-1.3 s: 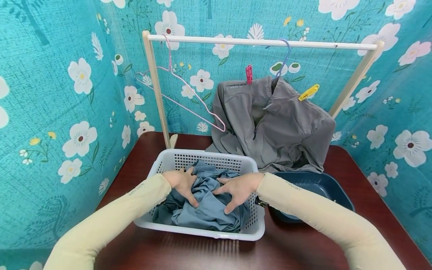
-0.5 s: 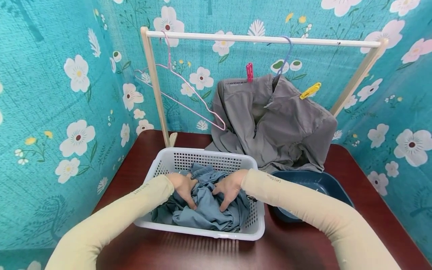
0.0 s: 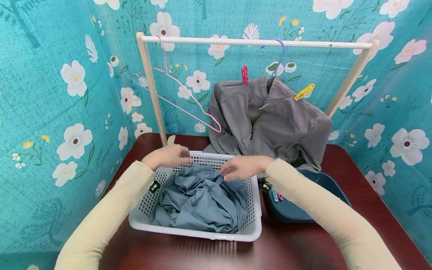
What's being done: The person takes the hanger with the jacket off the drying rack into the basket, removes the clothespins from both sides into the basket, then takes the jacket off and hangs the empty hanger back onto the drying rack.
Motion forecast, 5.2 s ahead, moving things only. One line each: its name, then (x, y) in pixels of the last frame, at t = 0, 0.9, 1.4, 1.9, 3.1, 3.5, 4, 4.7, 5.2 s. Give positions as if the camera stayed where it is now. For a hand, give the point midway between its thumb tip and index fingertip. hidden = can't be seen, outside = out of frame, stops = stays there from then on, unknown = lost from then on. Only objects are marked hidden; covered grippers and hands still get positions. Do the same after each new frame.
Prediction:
left hand: (195, 159) (161, 119) (166, 114) stops
right hand: (225, 177) (287, 128) (326, 108) (317, 114) (305, 120) (309, 117) (314, 113) (318, 111) (318, 114)

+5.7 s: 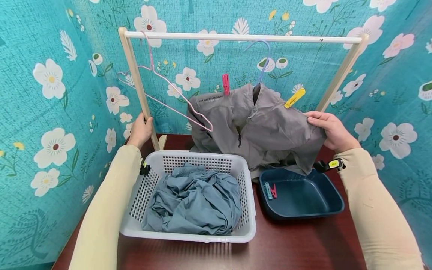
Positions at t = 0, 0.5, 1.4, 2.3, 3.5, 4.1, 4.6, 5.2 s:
gray jacket: (257, 130) (254, 141) (260, 147) (242, 147) stops
blue wire hanger: (259, 84) (248, 108) (253, 121) (227, 124) (223, 120) (226, 122) stops
yellow clothespin: (295, 97) (286, 114) (295, 124) (267, 124) (259, 118) (262, 120) (262, 121) (266, 121)
pink clothespin: (226, 85) (217, 113) (218, 128) (194, 134) stops
left hand: (154, 116) (154, 115) (153, 116) (152, 120) (190, 147) (192, 149) stops
right hand: (307, 118) (303, 130) (310, 137) (285, 136) (277, 129) (270, 115) (268, 115) (273, 114)

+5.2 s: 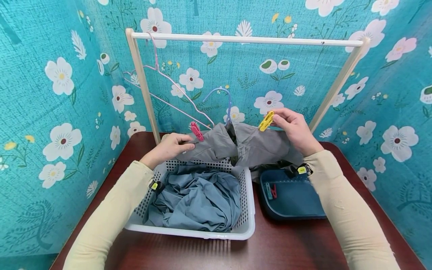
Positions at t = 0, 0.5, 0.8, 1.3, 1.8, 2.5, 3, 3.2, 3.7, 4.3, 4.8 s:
gray jacket: (244, 146) (245, 145) (246, 143) (247, 141) (247, 138) (248, 139) stops
blue wire hanger: (229, 122) (226, 119) (225, 117) (222, 115) (220, 111) (222, 112) (223, 113) (223, 113) (223, 113) (225, 113) (229, 112)
yellow clothespin: (267, 121) (276, 124) (281, 138) (283, 156) (278, 176) (283, 190) (278, 200) (278, 200) (272, 202) stops
pink clothespin: (197, 131) (195, 130) (194, 128) (192, 126) (191, 124) (192, 125) (193, 126) (193, 126) (194, 126) (196, 126) (199, 124)
left hand: (195, 148) (194, 146) (195, 145) (195, 142) (195, 139) (195, 140) stops
right hand: (274, 114) (282, 117) (286, 131) (287, 149) (281, 168) (284, 185) (281, 194) (280, 195) (281, 190) (279, 175) (268, 162)

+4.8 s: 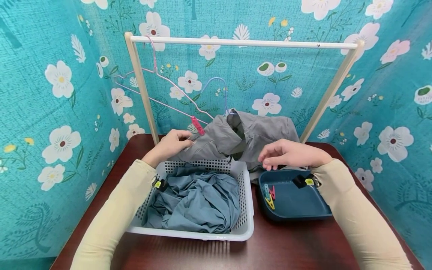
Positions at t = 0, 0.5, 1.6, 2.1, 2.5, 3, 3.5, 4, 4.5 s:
gray jacket: (249, 141) (251, 157) (269, 136) (270, 136) (270, 136) (270, 136) (270, 134) (259, 133) (255, 139)
blue wire hanger: (227, 114) (235, 115) (246, 116) (249, 117) (250, 117) (249, 117) (244, 115) (241, 114) (236, 113)
pink clothespin: (198, 126) (206, 128) (216, 130) (218, 131) (219, 132) (219, 129) (218, 138) (231, 156) (247, 168)
left hand: (196, 144) (205, 144) (214, 146) (216, 146) (215, 147) (215, 147) (212, 144) (210, 142) (208, 142)
right hand: (266, 163) (237, 140) (216, 120) (217, 125) (218, 126) (218, 123) (219, 131) (232, 151) (247, 163)

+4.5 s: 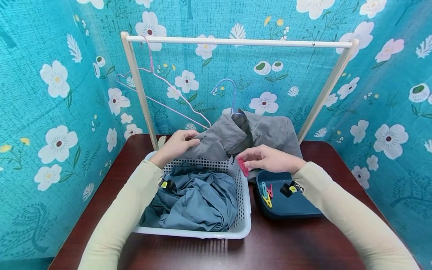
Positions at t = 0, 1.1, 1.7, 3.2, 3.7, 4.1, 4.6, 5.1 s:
pink clothespin: (243, 167) (273, 185) (280, 187) (275, 192) stops
right hand: (244, 162) (275, 179) (282, 181) (284, 176) (277, 142) (265, 128) (258, 122) (264, 119)

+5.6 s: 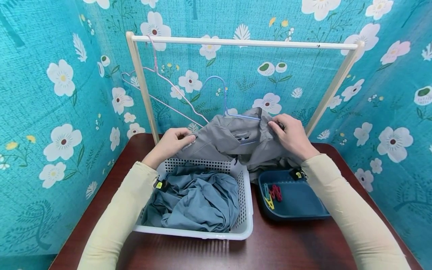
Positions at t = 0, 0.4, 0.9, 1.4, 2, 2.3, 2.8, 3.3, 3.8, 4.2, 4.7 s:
blue wire hanger: (226, 115) (224, 118) (224, 118) (225, 118) (221, 119) (216, 123) (213, 122) (212, 121) (213, 118) (211, 115) (208, 114)
left hand: (198, 139) (205, 134) (204, 133) (205, 134) (202, 134) (205, 136) (204, 136) (204, 133) (203, 131) (204, 128) (203, 126)
right hand: (275, 125) (272, 126) (274, 124) (264, 131) (272, 132) (272, 132) (277, 128) (279, 129) (284, 126) (290, 123) (289, 127)

